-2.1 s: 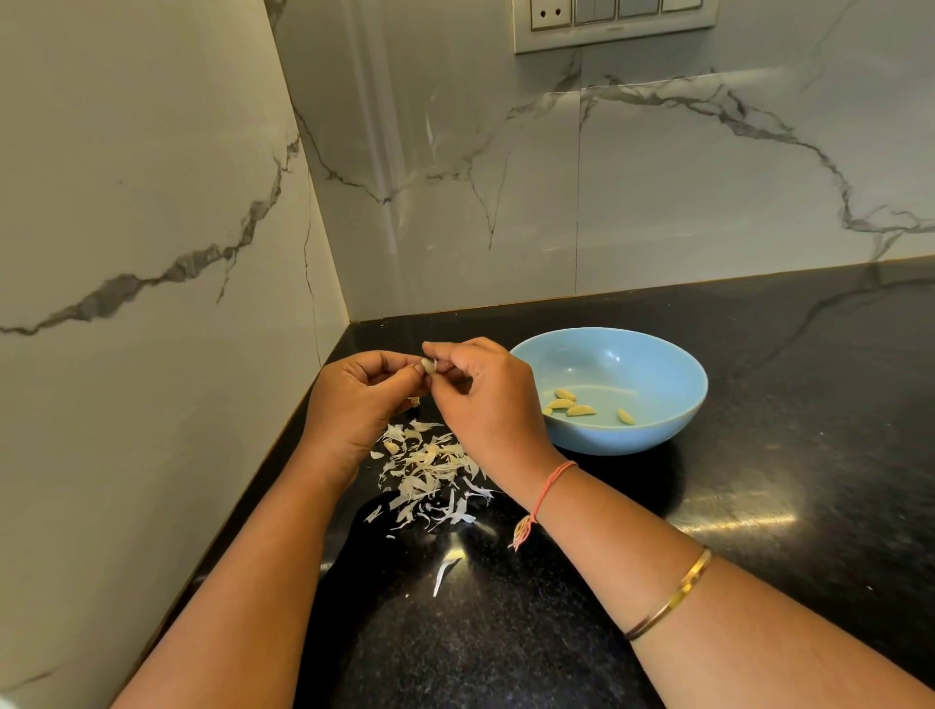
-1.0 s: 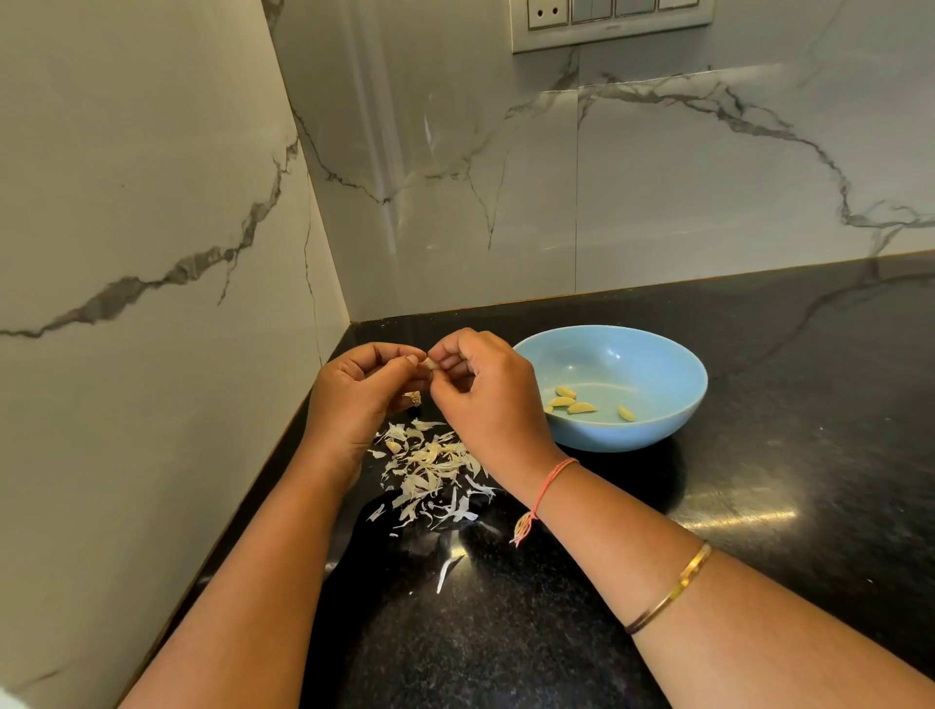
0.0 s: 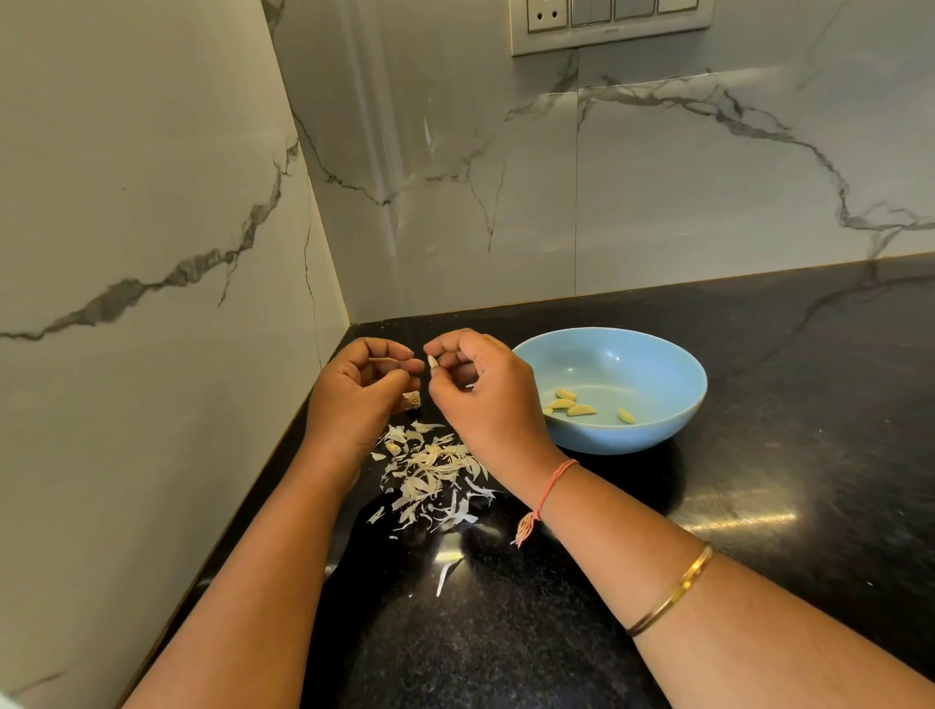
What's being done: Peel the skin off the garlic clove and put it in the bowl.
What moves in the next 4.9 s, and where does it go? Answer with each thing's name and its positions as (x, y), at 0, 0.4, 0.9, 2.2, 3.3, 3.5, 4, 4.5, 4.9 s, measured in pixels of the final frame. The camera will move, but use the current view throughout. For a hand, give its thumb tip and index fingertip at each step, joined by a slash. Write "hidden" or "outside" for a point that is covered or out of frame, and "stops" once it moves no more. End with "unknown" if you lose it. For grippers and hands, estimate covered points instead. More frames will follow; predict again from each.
left hand: (407, 364)/(412, 350) (421, 350)/(416, 351) (407, 351)/(403, 330) (420, 360)/(414, 331) (410, 358)/(414, 341) (394, 359)/(398, 361) (384, 379)/(385, 357) (399, 384)/(405, 369) (398, 386)/(404, 370)
right hand: (432, 367)/(424, 346) (431, 363)/(446, 356) (443, 359)/(432, 349) (438, 358)/(442, 370) (425, 369)/(424, 370) (448, 354)/(446, 347) (514, 368)/(515, 355) (448, 459)/(411, 443) (449, 443)/(418, 434)

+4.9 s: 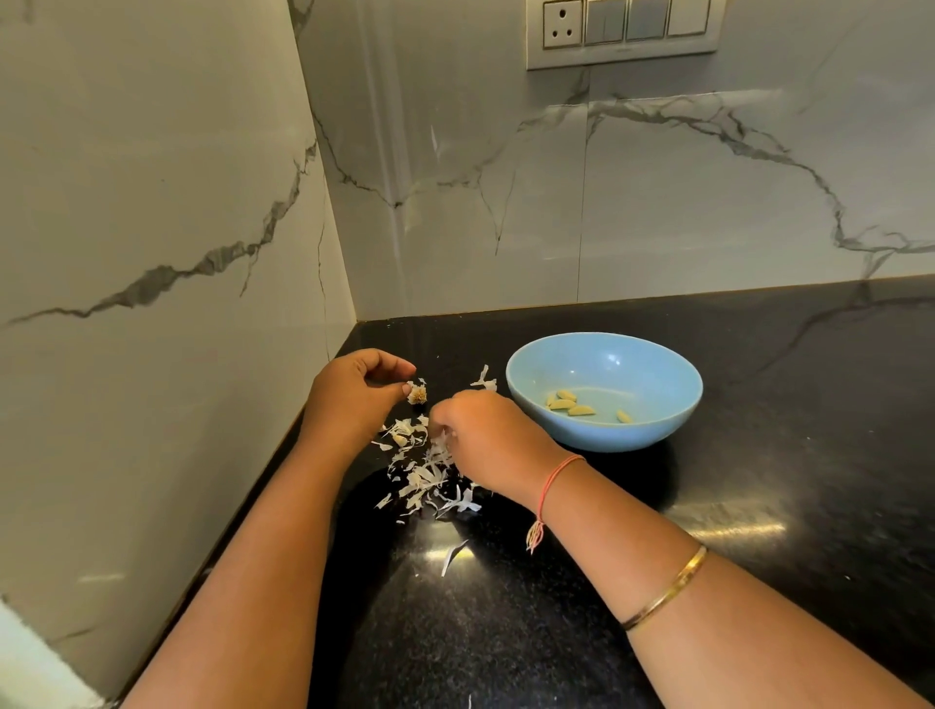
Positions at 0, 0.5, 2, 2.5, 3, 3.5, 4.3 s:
left hand: (408, 380)/(414, 365) (413, 390)/(416, 378) (399, 443)/(420, 427) (406, 431)/(413, 422) (388, 394)/(396, 386) (390, 386)/(389, 365) (409, 382)/(422, 361)
right hand: (455, 436)/(425, 426) (468, 431)/(424, 401) (457, 398)/(432, 386) (452, 444)/(428, 440) (440, 401)/(429, 405) (436, 398)/(422, 391) (436, 382)/(433, 382)

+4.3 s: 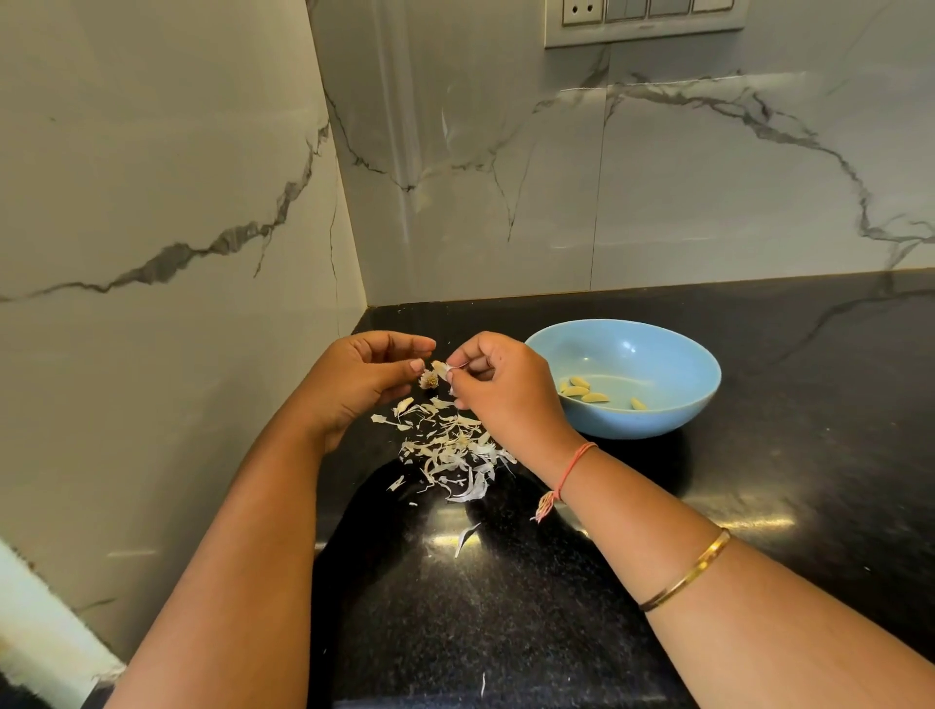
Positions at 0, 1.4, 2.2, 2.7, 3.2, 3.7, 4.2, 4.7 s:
plump garlic clove: (441, 370) (445, 360) (448, 365) (450, 353) (420, 329) (441, 348) (449, 357) (451, 357)
left hand: (422, 364)/(436, 344) (449, 370)/(448, 352) (450, 377)/(452, 358) (449, 363)/(450, 342) (421, 338)/(430, 318) (439, 359)/(446, 338) (446, 366)/(458, 343) (447, 367)/(455, 339)
right hand: (450, 365)/(447, 365) (454, 353)/(447, 356) (453, 370)/(451, 376) (452, 361)/(455, 368) (455, 356)/(448, 379) (455, 337)/(452, 344) (449, 349)/(454, 352) (461, 344)/(461, 356)

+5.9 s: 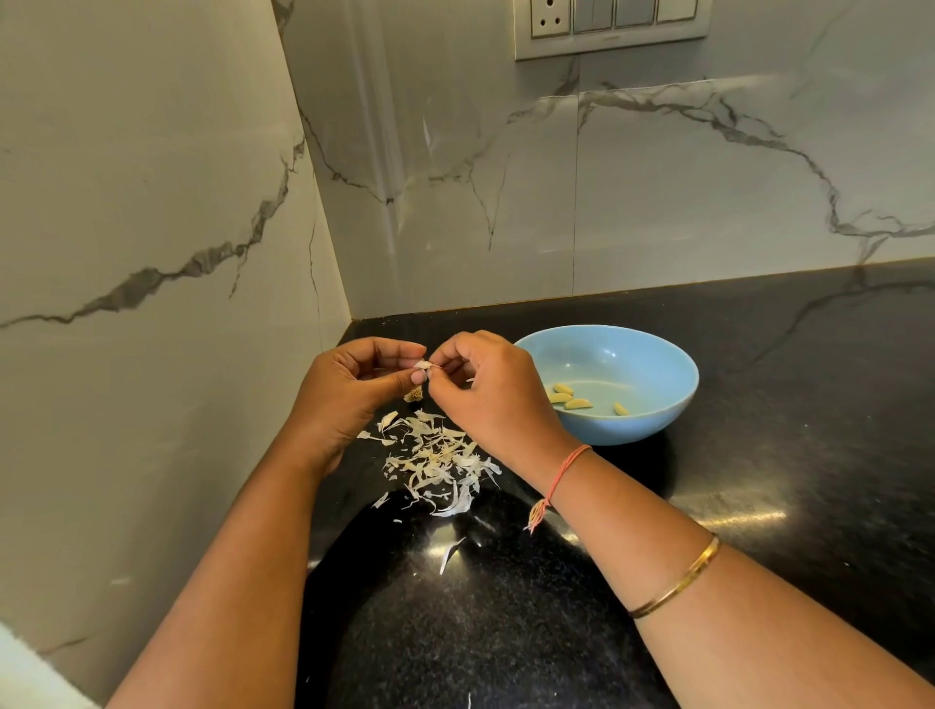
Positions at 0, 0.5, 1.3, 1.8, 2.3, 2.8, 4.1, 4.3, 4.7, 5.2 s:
plump garlic clove: (424, 365) (433, 360) (433, 363) (435, 363) (431, 365) (439, 379) (423, 364) (423, 367) (428, 376) (411, 359)
left hand: (426, 375)/(422, 348) (421, 362)/(431, 346) (425, 354)/(426, 344) (425, 355)/(428, 344) (421, 359)/(429, 345) (430, 373)/(437, 357) (415, 356)/(422, 342) (413, 358)/(423, 347) (421, 364)/(430, 351) (399, 349)/(404, 336)
right hand: (428, 367)/(431, 363) (446, 349)/(443, 355) (444, 354)/(440, 364) (448, 348)/(437, 360) (442, 354)/(426, 366) (468, 331)/(456, 344) (430, 362)/(426, 365) (432, 362)/(426, 370) (456, 340)/(449, 347) (444, 369)/(429, 373)

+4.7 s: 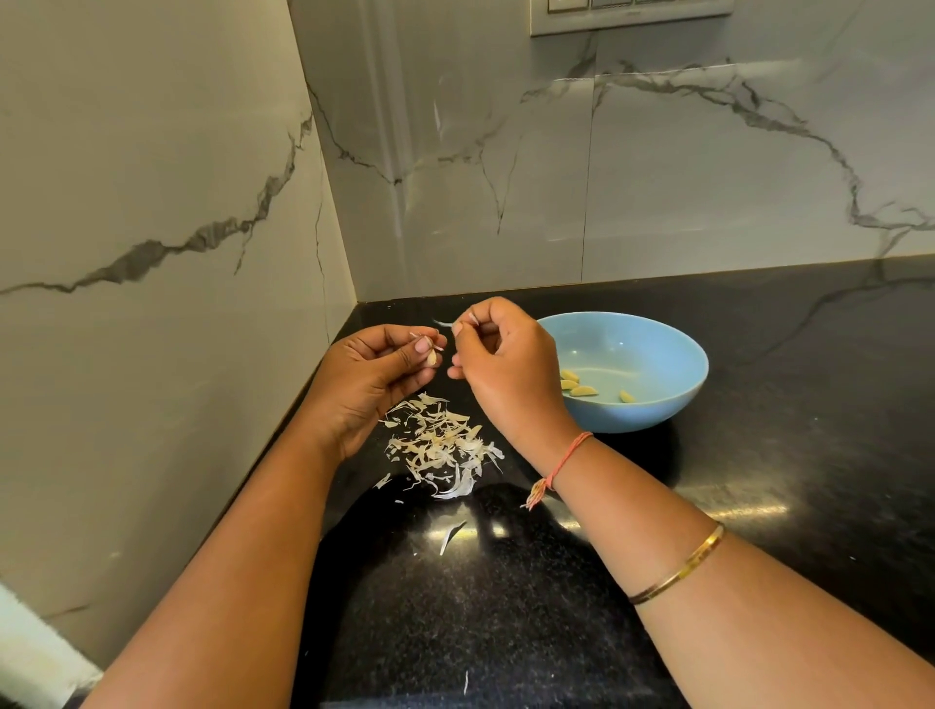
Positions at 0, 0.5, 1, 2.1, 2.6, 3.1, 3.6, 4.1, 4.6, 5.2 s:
plump garlic clove: (432, 358) (415, 340) (429, 350) (430, 347) (436, 351) (433, 344) (434, 344) (428, 341) (436, 350) (428, 356)
left hand: (425, 345)/(435, 333) (404, 330)/(409, 317) (420, 335)/(419, 329) (420, 331)/(420, 323) (427, 333)/(427, 326) (422, 333)/(426, 324) (424, 332)/(431, 323) (417, 332)/(433, 318) (427, 338)/(427, 313) (424, 340)/(424, 315)
right hand: (462, 323)/(455, 329) (449, 351)/(433, 355) (439, 349)/(428, 354) (441, 350)/(429, 351) (443, 353)/(431, 358) (437, 346)/(427, 353) (434, 346)/(424, 354) (439, 343)/(426, 351) (443, 329)/(442, 342) (454, 317)/(455, 326)

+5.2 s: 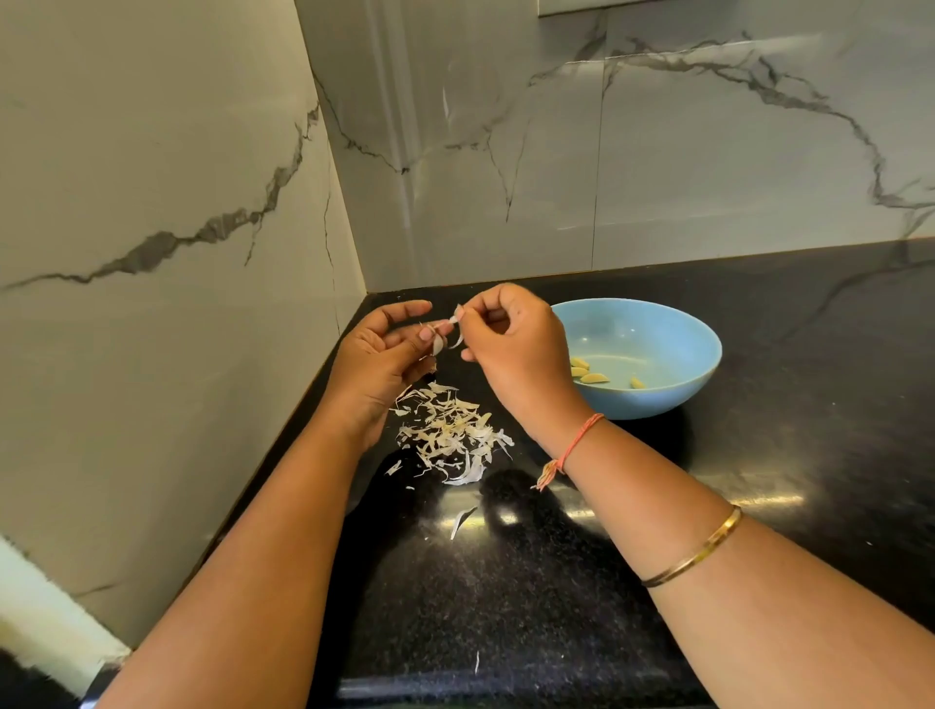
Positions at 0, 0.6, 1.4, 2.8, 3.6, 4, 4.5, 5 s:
left hand: (433, 328)/(432, 303) (423, 319)/(419, 290) (438, 320)/(450, 325) (435, 316)/(449, 322) (442, 324)/(454, 335) (425, 328)/(430, 331) (424, 326)/(428, 319) (435, 325)/(443, 319)
right hand: (463, 304)/(464, 313) (447, 332)/(445, 339) (444, 329)/(441, 341) (441, 334)/(441, 356) (455, 317)/(459, 329) (471, 310)/(472, 325) (452, 341)/(444, 339) (438, 330)/(445, 339)

